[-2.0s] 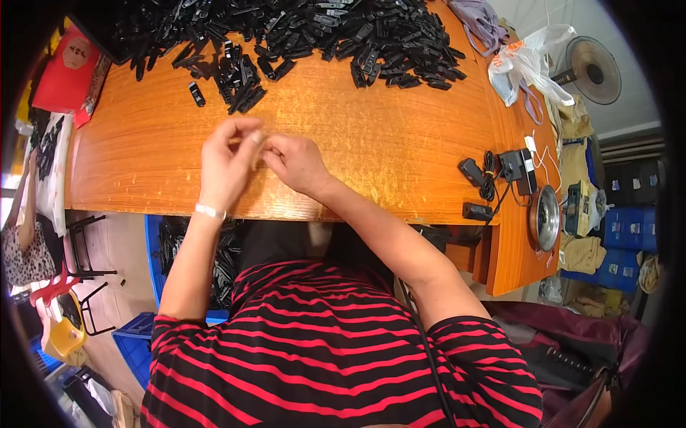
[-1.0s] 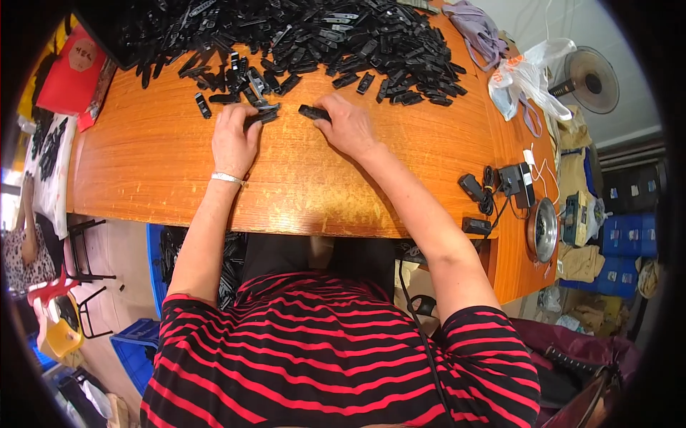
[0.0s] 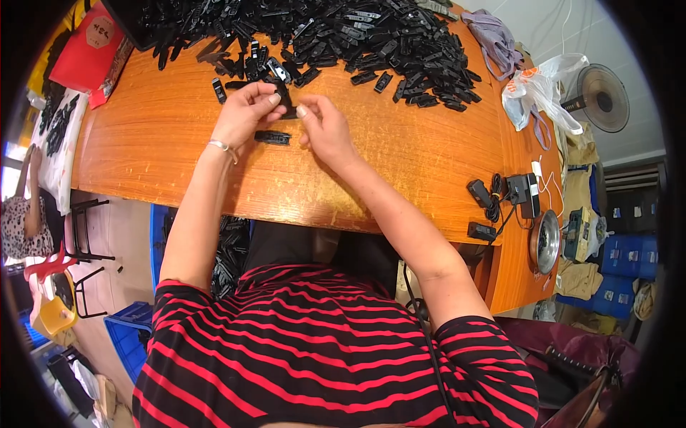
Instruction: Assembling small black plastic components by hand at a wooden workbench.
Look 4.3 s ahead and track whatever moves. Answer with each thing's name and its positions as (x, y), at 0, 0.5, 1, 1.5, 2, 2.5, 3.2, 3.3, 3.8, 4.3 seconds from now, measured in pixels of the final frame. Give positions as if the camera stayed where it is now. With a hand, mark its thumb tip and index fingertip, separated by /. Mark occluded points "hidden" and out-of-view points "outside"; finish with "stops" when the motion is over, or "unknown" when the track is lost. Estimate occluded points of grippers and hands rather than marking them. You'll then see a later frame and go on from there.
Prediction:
black plastic clip lever: (282, 94) (271, 129) (272, 131) (275, 130) hidden hidden hidden hidden hidden hidden
black plastic clip base: (289, 113) (289, 113) (289, 113) (289, 113) (290, 113) (264, 142) stops
black plastic clip lever: (219, 91) (219, 91) (219, 91) (219, 91) (219, 91) (220, 107) (263, 128) (263, 133) stops
left hand: (274, 95)/(275, 91) (261, 118)/(262, 115) (260, 121)/(254, 125) (265, 125)/(255, 126) (200, 130)/(197, 120) (208, 107)/(213, 99) (250, 120)/(252, 115) (255, 122)/(251, 120) (255, 132)/(248, 135) (254, 131)/(244, 135)
right hand: (301, 107)/(300, 104) (284, 125)/(289, 129) (280, 130)/(290, 134) (285, 129)/(299, 128) (295, 117)/(302, 110) (269, 146)/(273, 132) (275, 124)/(281, 128) (272, 127)/(283, 130) (267, 136)/(282, 134) (267, 134)/(287, 142)

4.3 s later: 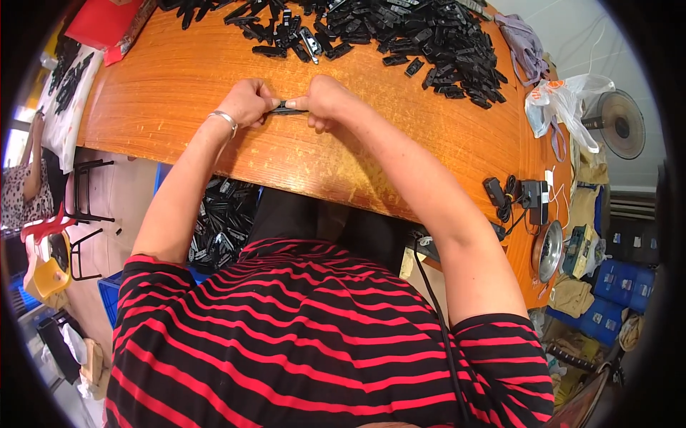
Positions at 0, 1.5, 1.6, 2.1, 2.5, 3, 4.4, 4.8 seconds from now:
black plastic clip base: (285, 111) (300, 105) (300, 105) (296, 107) (298, 109) (273, 134) hidden hidden
black plastic clip lever: (284, 105) (286, 86) (288, 86) (296, 99) (297, 101) (274, 130) hidden hidden
black plastic clip base: hidden hidden hidden hidden hidden hidden (341, 83) (298, 123)
left hand: (277, 100)/(266, 103) (291, 95)/(280, 82) (290, 92)/(281, 81) (287, 91)/(280, 92) (289, 97)/(278, 98) (254, 129)/(244, 131) (266, 98)/(263, 64) (253, 96)/(250, 76)
right hand: (290, 104)/(309, 115) (300, 79)/(304, 76) (304, 79)/(307, 78) (306, 97)/(315, 100) (304, 100)/(318, 103) (304, 115)/(320, 117) (348, 94)/(355, 85) (307, 131)/(312, 126)

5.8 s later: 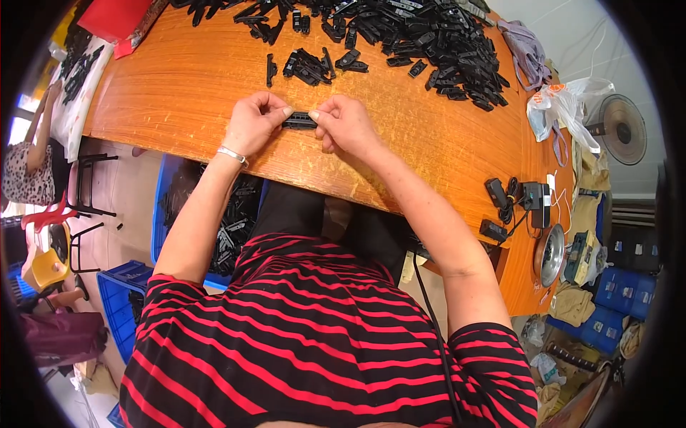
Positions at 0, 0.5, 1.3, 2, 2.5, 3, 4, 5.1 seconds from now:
black plastic clip base: (347, 59) (347, 59) (347, 63) (298, 123) (300, 124) (301, 126) (300, 140) hidden
black plastic clip lever: (270, 70) (270, 70) (270, 70) (275, 71) (298, 101) (301, 120) (300, 135) hidden
black plastic clip base: (357, 66) (357, 66) (357, 66) (357, 66) (357, 66) (357, 66) (357, 66) (304, 123)
left hand: (290, 109)/(284, 112) (290, 117)/(283, 119) (214, 125)/(212, 125) (270, 79)/(263, 68) (297, 105)/(290, 85) (294, 115)/(286, 116) (292, 136)/(290, 140) (272, 70)/(274, 65)
right hand: (312, 113)/(318, 117) (309, 120)/(321, 120) (353, 68)/(355, 56) (295, 124)/(309, 118) (310, 94)/(310, 97) (308, 113)/(317, 116) (309, 128)/(317, 125) (313, 115)/(320, 115)

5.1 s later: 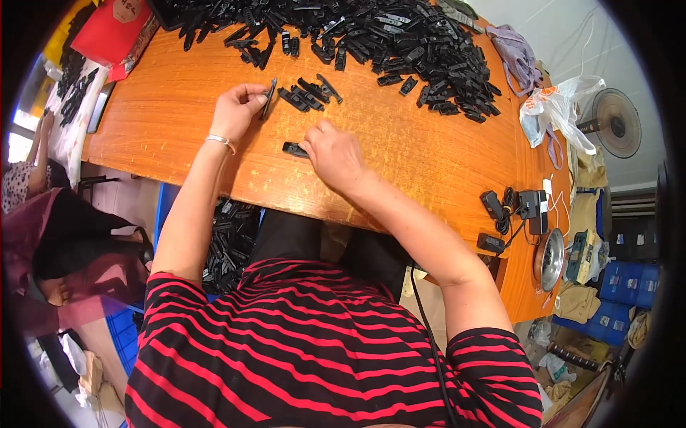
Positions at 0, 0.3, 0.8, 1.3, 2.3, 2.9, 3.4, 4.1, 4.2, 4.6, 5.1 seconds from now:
black plastic clip lever: (269, 98) (277, 131) (297, 141) (297, 143) hidden hidden hidden hidden hidden hidden hidden
black plastic clip base: hidden hidden hidden hidden (337, 61) (322, 110) (302, 146) (302, 146) (303, 146) (304, 148) (286, 164)
black plastic clip lever: (293, 100) (293, 100) (293, 100) (293, 100) (296, 105) (284, 117) (288, 118) (301, 139) (303, 139) (303, 140) (286, 160)
left hand: (262, 96)/(264, 90) (273, 115)/(282, 112) (287, 130)/(282, 134) (288, 136)/(279, 140) (287, 109)/(291, 97) (276, 123)/(273, 116) (283, 121)/(286, 112) (292, 130)/(289, 131) (292, 130)/(290, 132) (291, 133)/(286, 134) (267, 156)/(261, 158)
right hand: (305, 139)/(311, 138) (301, 122)/(301, 111) (307, 138)/(315, 141) (302, 144)/(318, 143) (346, 67)/(344, 59) (325, 116)/(333, 113) (307, 122)/(307, 126) (311, 139)/(319, 142) (311, 139)/(320, 142) (311, 140)/(325, 141) (311, 148)/(326, 150)

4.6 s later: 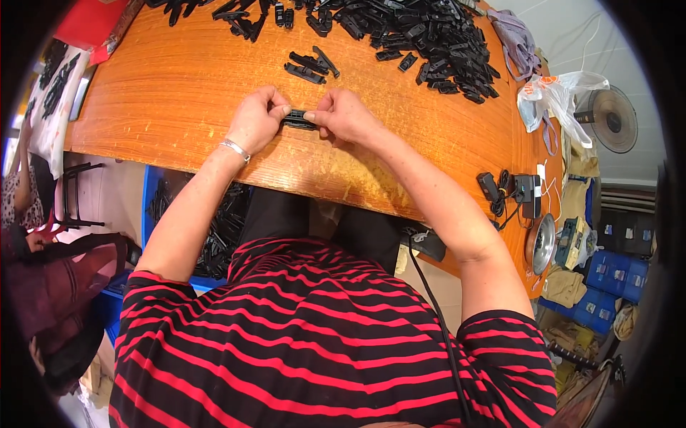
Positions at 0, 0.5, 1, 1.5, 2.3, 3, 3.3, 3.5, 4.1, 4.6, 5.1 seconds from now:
black plastic clip base: (299, 123) (279, 140) hidden hidden hidden hidden hidden hidden hidden hidden hidden
black plastic clip lever: (298, 116) (279, 136) hidden hidden hidden hidden hidden hidden hidden hidden hidden
black plastic clip base: hidden hidden (383, 56) (316, 108) (302, 116) (307, 120) (267, 141) hidden hidden hidden hidden
black plastic clip lever: (304, 73) (304, 73) (304, 73) (295, 84) (303, 107) (305, 114) (268, 137) hidden hidden hidden hidden
black plastic clip base: (407, 62) (407, 62) (407, 62) (407, 62) (407, 62) (407, 62) (407, 62) (408, 78) (309, 107) stops
black plastic clip lever: (309, 62) (309, 62) (309, 62) (309, 62) (309, 62) (309, 62) (309, 62) (309, 62) (307, 70) (308, 97) (305, 104)
left hand: (285, 108)/(280, 109) (259, 132)/(253, 135) (261, 95)/(261, 86) (279, 88)/(273, 80) (293, 95)/(288, 96) (294, 106)/(282, 106) (246, 131)/(236, 136) (188, 151)/(185, 154) (290, 69)/(286, 63) (300, 88)/(296, 90) (299, 93)/(287, 95)
right hand: (306, 115)/(321, 117) (306, 124)/(322, 125) (394, 61)/(393, 54) (322, 115)/(330, 102) (314, 110)/(320, 115) (313, 115)/(329, 125) (323, 119)/(333, 122) (392, 91)/(396, 89) (316, 117)/(324, 104) (323, 94)/(327, 99) (314, 101)/(325, 106)

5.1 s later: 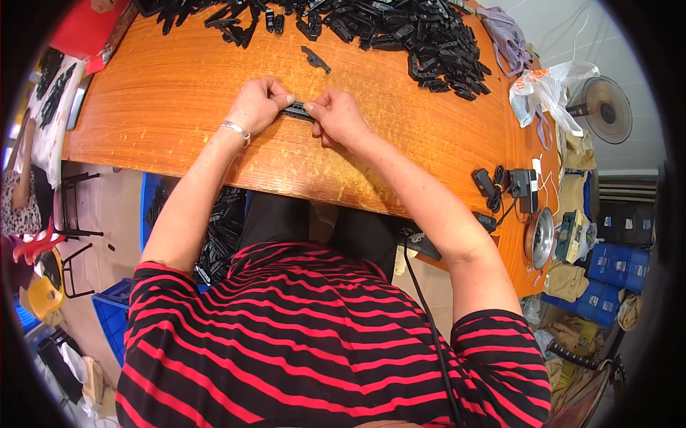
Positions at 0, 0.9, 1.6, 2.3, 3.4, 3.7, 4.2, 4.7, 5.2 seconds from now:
black plastic clip base: (298, 113) (241, 170) hidden hidden hidden hidden hidden hidden hidden
black plastic clip lever: (298, 107) (244, 165) hidden hidden hidden hidden hidden hidden hidden
black plastic clip lever: (315, 59) (315, 59) (316, 65) (293, 81) (305, 102) (302, 101) (301, 102) (296, 106) (291, 120)
black plastic clip base: hidden hidden (366, 76) (301, 108) (303, 109) (301, 108) (301, 111) (296, 111) (291, 125)
black plastic clip base: hidden hidden (354, 66) (339, 60) stops
black plastic clip base: hidden hidden (357, 73) (345, 66) stops
left hand: (291, 97)/(280, 99) (227, 154)/(216, 159) (301, 68)/(308, 51) (284, 92)/(278, 78) (292, 92)/(290, 93) (291, 93)/(286, 95) (289, 95)/(282, 96) (282, 99)/(278, 95) (282, 127)/(282, 104)
right hand: (307, 105)/(317, 109) (333, 116)/(349, 116) (374, 81)/(373, 66) (308, 112)/(313, 103) (315, 101)/(318, 105) (312, 101)/(320, 105) (309, 106)/(320, 113) (304, 109)/(319, 114) (303, 130)/(311, 114)

